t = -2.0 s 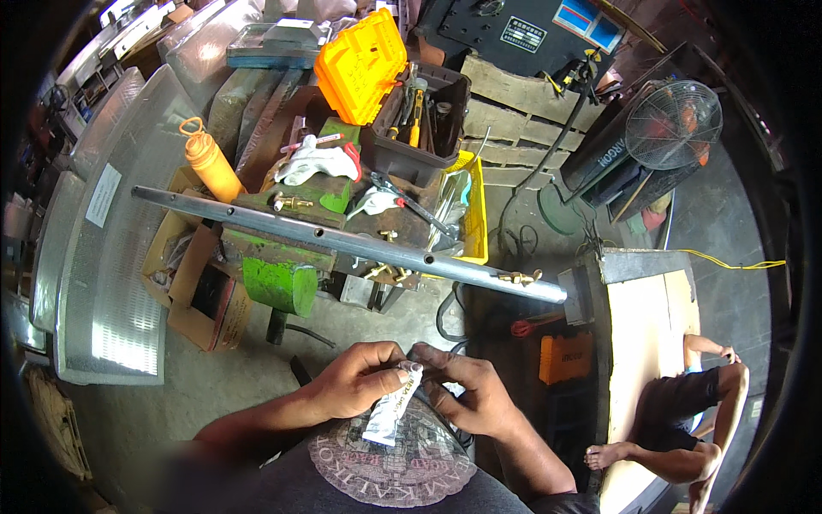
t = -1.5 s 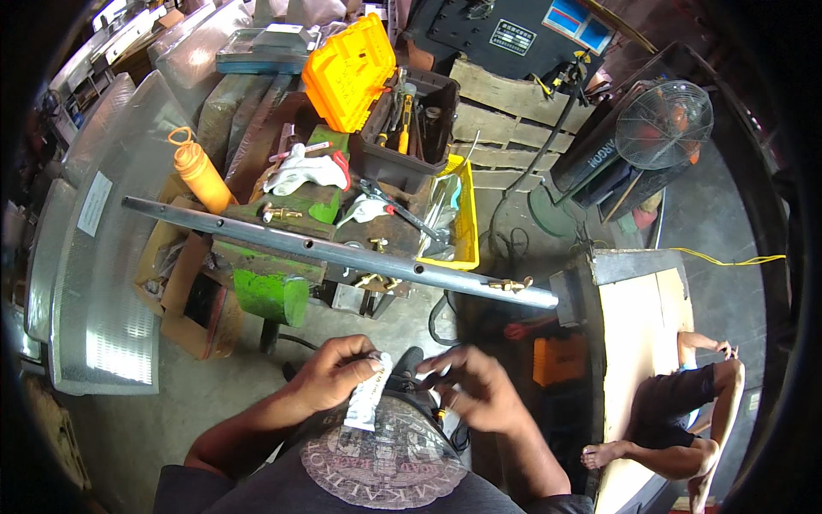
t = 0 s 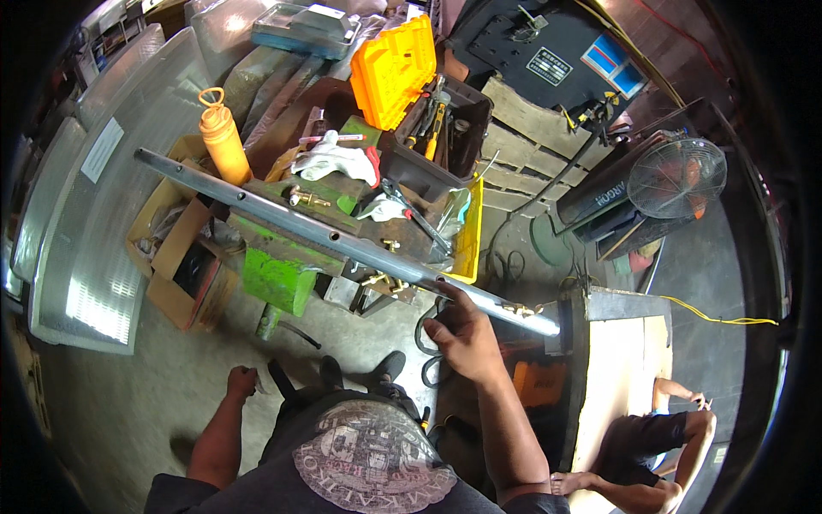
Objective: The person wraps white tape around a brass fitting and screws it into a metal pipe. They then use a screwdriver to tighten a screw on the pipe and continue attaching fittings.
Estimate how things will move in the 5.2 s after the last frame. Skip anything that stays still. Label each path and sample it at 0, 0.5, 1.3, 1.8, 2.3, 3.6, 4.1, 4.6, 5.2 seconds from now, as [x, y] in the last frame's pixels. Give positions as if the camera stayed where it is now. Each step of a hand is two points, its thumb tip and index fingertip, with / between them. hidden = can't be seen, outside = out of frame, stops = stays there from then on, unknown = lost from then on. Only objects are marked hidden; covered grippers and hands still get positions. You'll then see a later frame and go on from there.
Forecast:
silver-white squeeze tube: [258, 383] [260, 388] [261, 391] [261, 390] [262, 389] [267, 395] [264, 388] [265, 388] [262, 400]
left hand: [254, 370]/[251, 377] [255, 373]/[254, 381] [255, 375]/[254, 382] [254, 374]/[253, 381] [256, 374]/[254, 380] [260, 379]/[259, 387] [259, 372]/[258, 379] [258, 373]/[258, 381] [254, 386]/[254, 394]
right hand: [426, 324]/[437, 286] [427, 313]/[433, 281] [440, 326]/[453, 268] [429, 334]/[450, 280] [429, 331]/[444, 282] [456, 295]/[456, 276] [446, 316]/[443, 276] [434, 310]/[444, 279] [343, 270]/[342, 237]

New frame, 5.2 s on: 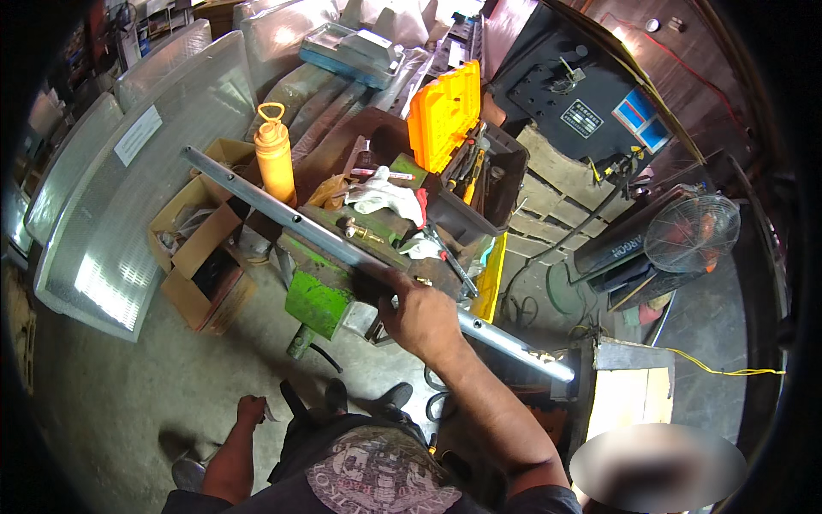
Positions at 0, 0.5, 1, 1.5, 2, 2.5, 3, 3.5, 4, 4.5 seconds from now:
silver-white squeeze tube: [268, 411] [275, 404] [263, 384] [359, 416] [367, 437] [366, 437] [362, 429] [315, 376] [321, 212] hidden
left hand: [263, 397]/[262, 404] [270, 390]/[269, 397] [251, 373]/[251, 377] [362, 393]/[358, 386] [374, 413]/[371, 412] [376, 410]/[375, 412] [372, 402]/[367, 404] [312, 352]/[325, 346] [347, 203]/[355, 198] [385, 212]/[396, 197]
right hand: [387, 304]/[389, 272] [359, 324]/[390, 265] [382, 334]/[392, 300] [374, 389]/[366, 373] [387, 414]/[382, 382] [388, 413]/[384, 383] [405, 423]/[388, 395] [430, 373]/[417, 344] [437, 410]/[441, 389] [443, 436]/[453, 425]

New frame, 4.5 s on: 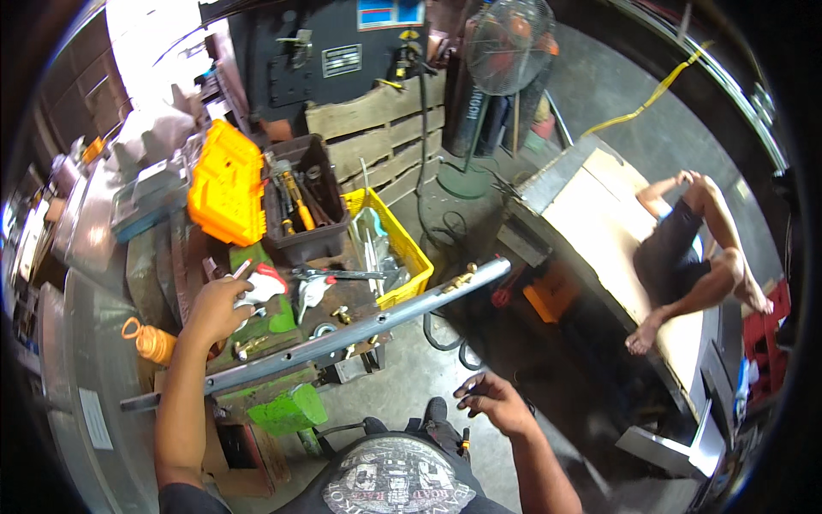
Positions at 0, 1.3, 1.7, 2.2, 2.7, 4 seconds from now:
brass valve fitting with taped thread: [460, 280] [462, 297] [521, 326] [536, 321] [531, 325] [520, 342]
left hand: [254, 311]/[251, 292] [459, 303]/[457, 289] [518, 333]/[505, 314] [525, 316]/[512, 309] [521, 323]/[506, 319] [502, 334]/[494, 329]
right hand: [466, 402]/[464, 388] [502, 322]/[489, 299] [543, 336]/[521, 299] [540, 320]/[554, 273] [537, 319]/[546, 282] [541, 335]/[566, 275]

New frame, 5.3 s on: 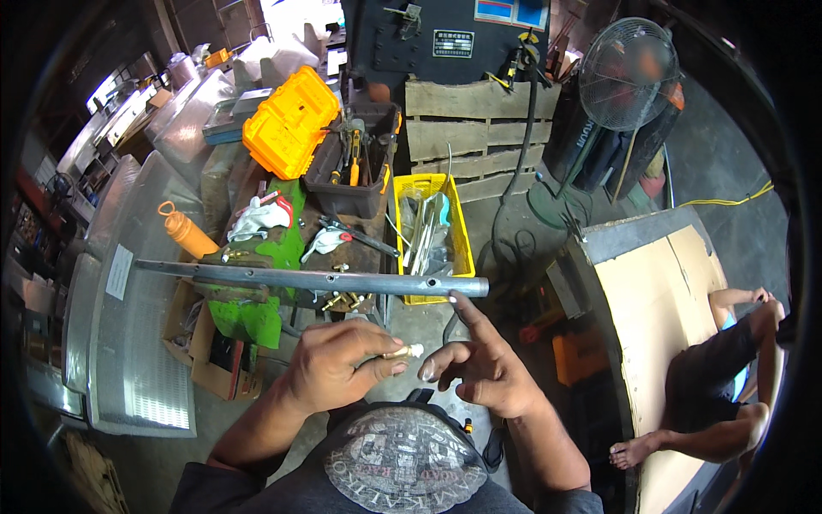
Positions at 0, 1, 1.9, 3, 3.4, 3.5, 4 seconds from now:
brass valve fitting with taped thread: [401, 352] [409, 324] [416, 298] [427, 282] [429, 269] [429, 267] [429, 263]
left hand: [402, 368]/[392, 351] [392, 310]/[382, 330] [401, 290]/[392, 306] [435, 279]/[428, 270] [429, 282]/[426, 263] [426, 281]/[424, 261] [411, 286]/[427, 254]
right hand: [458, 394]/[453, 295] [420, 387]/[453, 312] [414, 388]/[420, 330] [507, 363]/[541, 322] [504, 364]/[534, 324] [504, 364]/[535, 325] [498, 364]/[527, 324]

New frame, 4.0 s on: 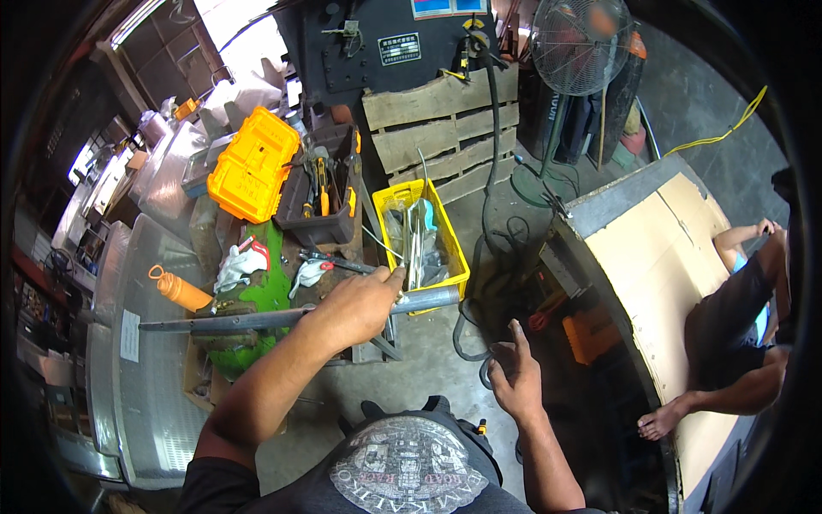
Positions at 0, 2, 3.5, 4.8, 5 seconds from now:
left hand: [386, 305]/[396, 271] [388, 301]/[383, 277] [411, 295]/[395, 275] [403, 263]/[385, 257] [402, 293]/[380, 283]
right hand: [493, 365]/[516, 320] [492, 370]/[512, 327] [495, 372]/[517, 332] [506, 382]/[531, 345] [509, 391]/[534, 356]

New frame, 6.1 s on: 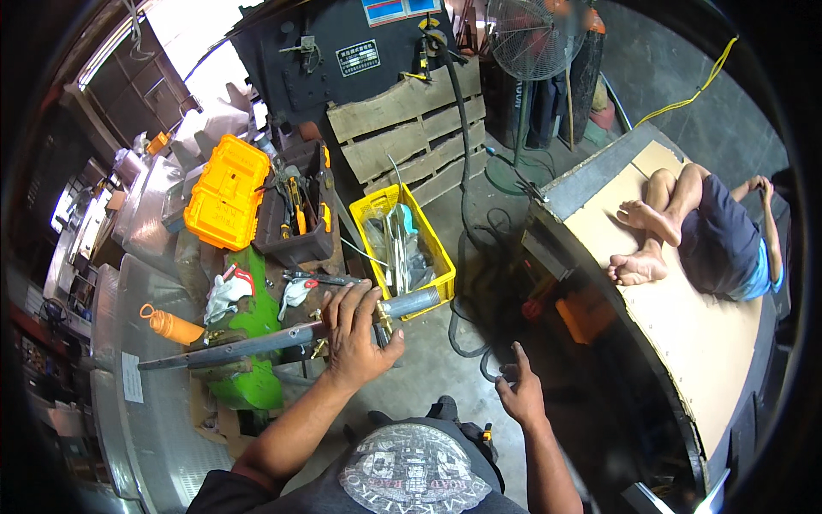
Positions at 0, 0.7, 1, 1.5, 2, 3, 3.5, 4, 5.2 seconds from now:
left hand: [396, 334]/[380, 297] [286, 375]/[269, 356] [210, 379]/[198, 368] [197, 352]/[191, 345] stops
right hand: [500, 382]/[519, 343] [424, 398]/[419, 366] [311, 404]/[301, 367] [266, 376]/[251, 344] [272, 372]/[255, 346] [267, 363]/[252, 345] [279, 366]/[252, 346] [276, 368]/[252, 347] [264, 386]/[254, 343]

